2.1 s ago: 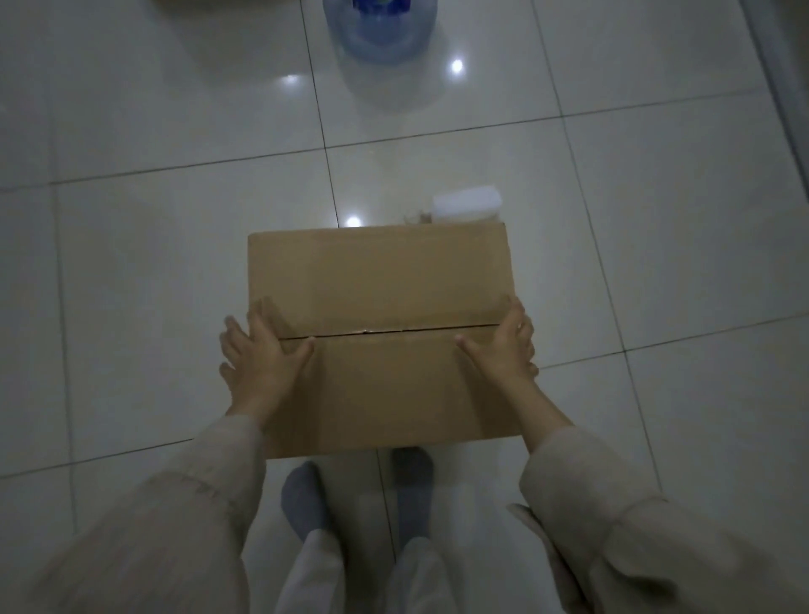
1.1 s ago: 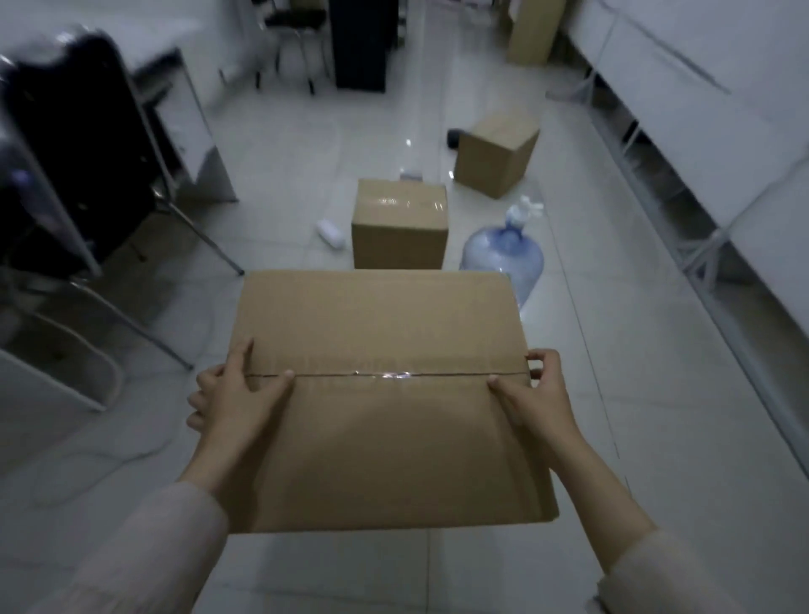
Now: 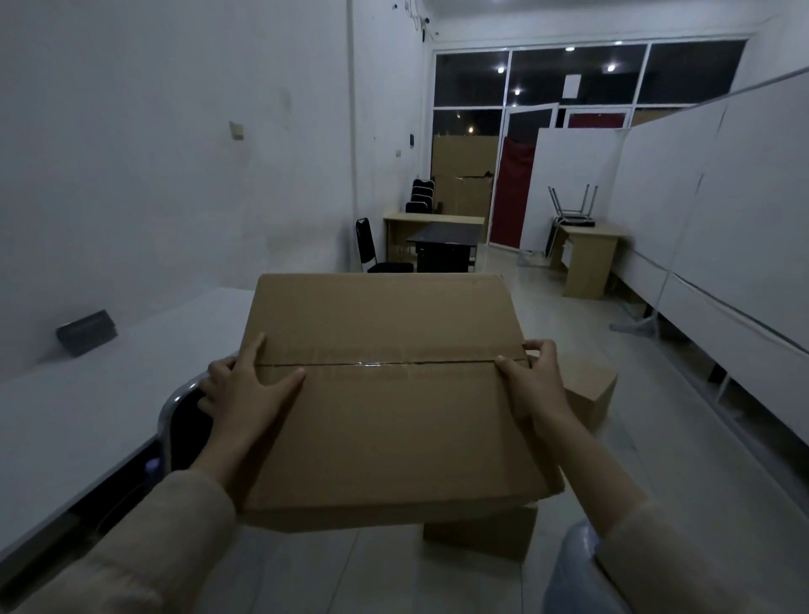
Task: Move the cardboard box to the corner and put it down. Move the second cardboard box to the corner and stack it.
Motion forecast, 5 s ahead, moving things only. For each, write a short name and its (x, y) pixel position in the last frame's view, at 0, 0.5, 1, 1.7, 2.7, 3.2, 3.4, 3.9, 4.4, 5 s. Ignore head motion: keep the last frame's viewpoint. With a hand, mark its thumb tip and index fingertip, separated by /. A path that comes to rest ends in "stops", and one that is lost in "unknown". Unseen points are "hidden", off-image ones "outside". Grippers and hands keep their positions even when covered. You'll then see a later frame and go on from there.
brown cardboard box with dark seam: (392, 395) (383, 328) (381, 290) (366, 269) (299, 310) (298, 362) (295, 381) (289, 391) (296, 384) (296, 384)
left hand: (304, 361)/(261, 328) (336, 288)/(309, 271) (345, 248)/(326, 237) (343, 240)/(328, 233) (296, 267)/(278, 273) (284, 321)/(271, 324) (282, 340)/(268, 345) (278, 350)/(269, 355) (279, 293)/(274, 292) (309, 239)/(310, 237)
right hand: (500, 349)/(518, 339) (456, 281)/(462, 277) (430, 247)/(433, 245) (398, 229)/(401, 226) (321, 258)/(321, 257) (307, 306)/(305, 304) (303, 324)/(302, 321) (299, 332)/(296, 334) (297, 290)/(293, 293) (331, 241)/(328, 242)

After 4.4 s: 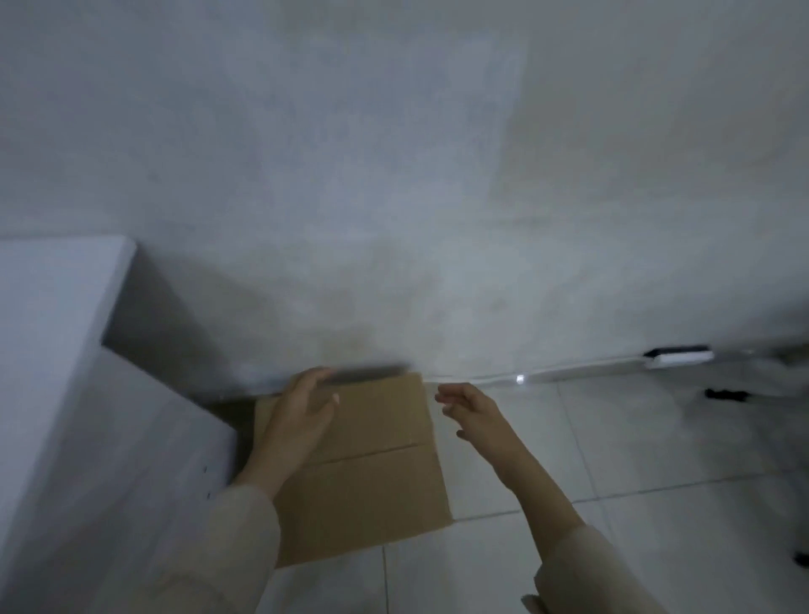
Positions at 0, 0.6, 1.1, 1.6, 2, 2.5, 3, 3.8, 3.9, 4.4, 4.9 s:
left hand: (336, 391)/(340, 365) outside unknown
right hand: (454, 408)/(444, 393) outside unknown

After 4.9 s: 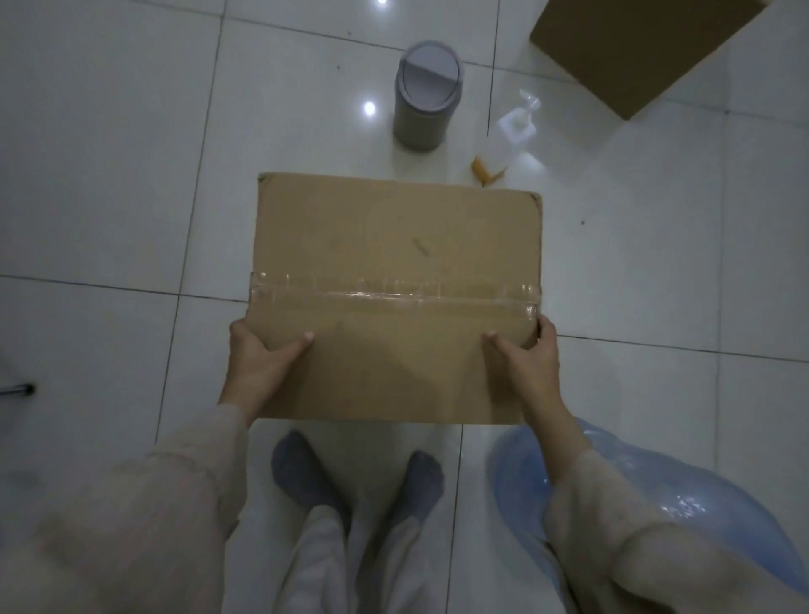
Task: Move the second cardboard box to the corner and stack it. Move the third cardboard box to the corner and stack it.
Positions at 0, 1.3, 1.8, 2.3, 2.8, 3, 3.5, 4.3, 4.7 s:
brown taped cardboard box: (396, 300) hidden hidden hidden hidden hidden outside hidden hidden

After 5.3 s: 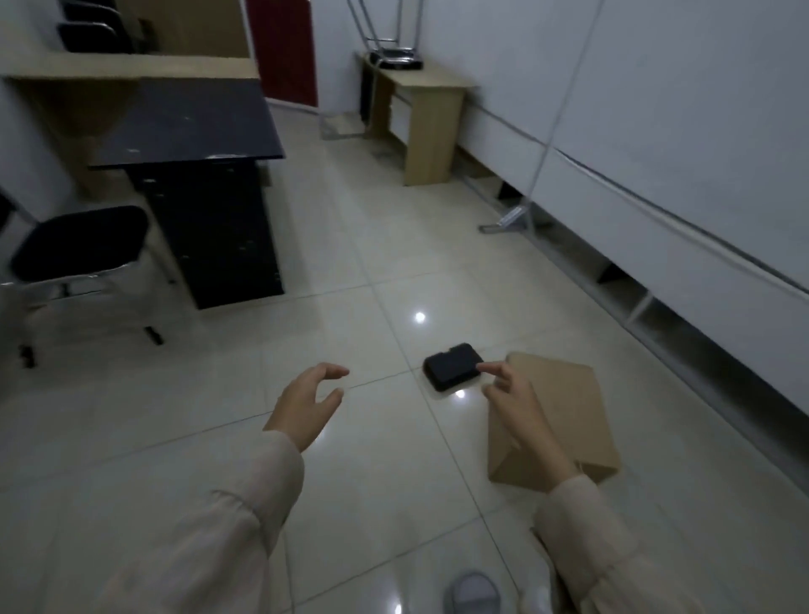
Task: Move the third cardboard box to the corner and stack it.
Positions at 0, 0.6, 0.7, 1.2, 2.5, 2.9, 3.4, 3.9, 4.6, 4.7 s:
smaller brown taped cardboard box: (559, 420) (559, 420) (559, 420) (559, 420) (555, 412) (574, 409) (649, 420) (443, 514) (75, 485) (61, 503)
left hand: (348, 390)/(357, 373) (507, 369)/(518, 361) (514, 353)/(524, 349) (537, 273)/(548, 275) (553, 376)/(552, 362) (575, 374)/(578, 360) (662, 382)/(686, 371) (520, 487)/(569, 498) (98, 538)/(88, 605) (77, 564)/outside
right hand: (494, 392)/(483, 371) (648, 465)/(642, 445) (642, 450)/(638, 431) (609, 367)/(614, 358) (564, 435)/(570, 459) (583, 443)/(592, 460) (629, 464)/(640, 484) (313, 482)/(290, 503) (43, 409)/(20, 408) (32, 425)/(13, 425)

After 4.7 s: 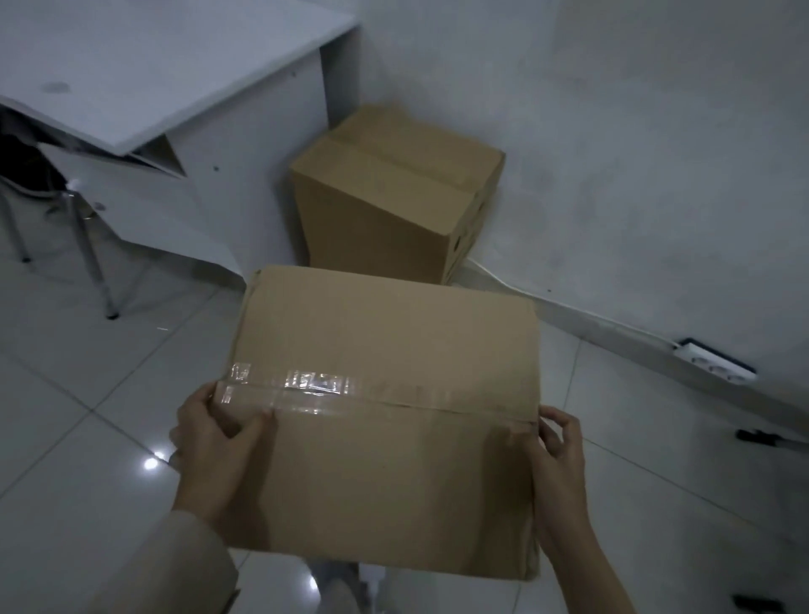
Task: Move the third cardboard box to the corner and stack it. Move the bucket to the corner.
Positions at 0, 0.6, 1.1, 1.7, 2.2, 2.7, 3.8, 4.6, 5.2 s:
smaller brown taped cardboard box: (383, 418) (366, 380) (364, 382) (371, 361) stops
left hand: (266, 409)/(217, 380) (311, 339)/(288, 335) (310, 353)/(297, 347) (231, 441)/(221, 422) unknown
right hand: (516, 425)/(531, 407) (435, 379)/(446, 373) (422, 386)/(430, 378) (352, 424)/(351, 413) outside unknown

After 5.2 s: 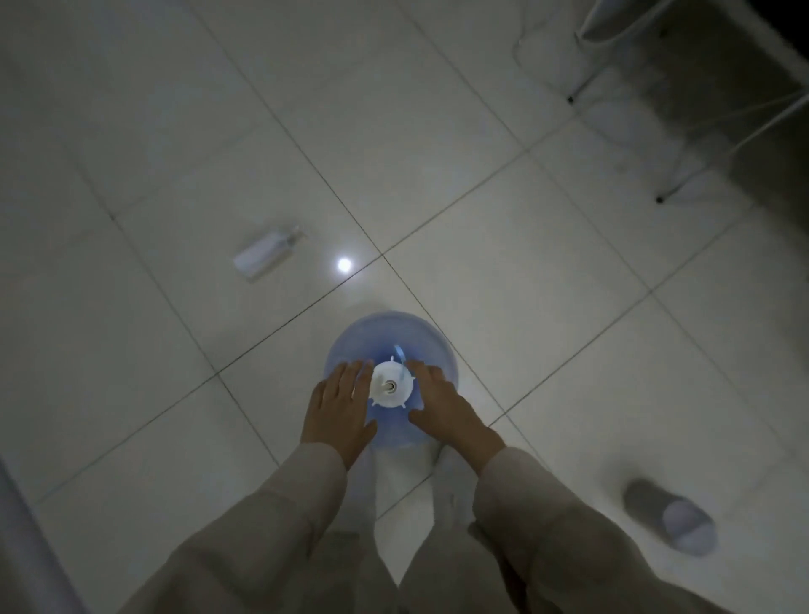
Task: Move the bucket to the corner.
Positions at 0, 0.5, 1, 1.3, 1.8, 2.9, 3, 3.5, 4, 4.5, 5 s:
blue water jug with white tap: (392, 373) (393, 379) (445, 382) (562, 386) outside outside outside outside outside outside outside
left hand: (371, 466)/(367, 390) (373, 390)/(383, 355) (497, 403)/(523, 359) (792, 473)/(800, 410) outside outside outside unknown
right hand: (409, 405)/(408, 358) (369, 402)/(379, 360) (494, 411)/(497, 387) (760, 467)/(753, 442) outside outside outside outside outside outside outside

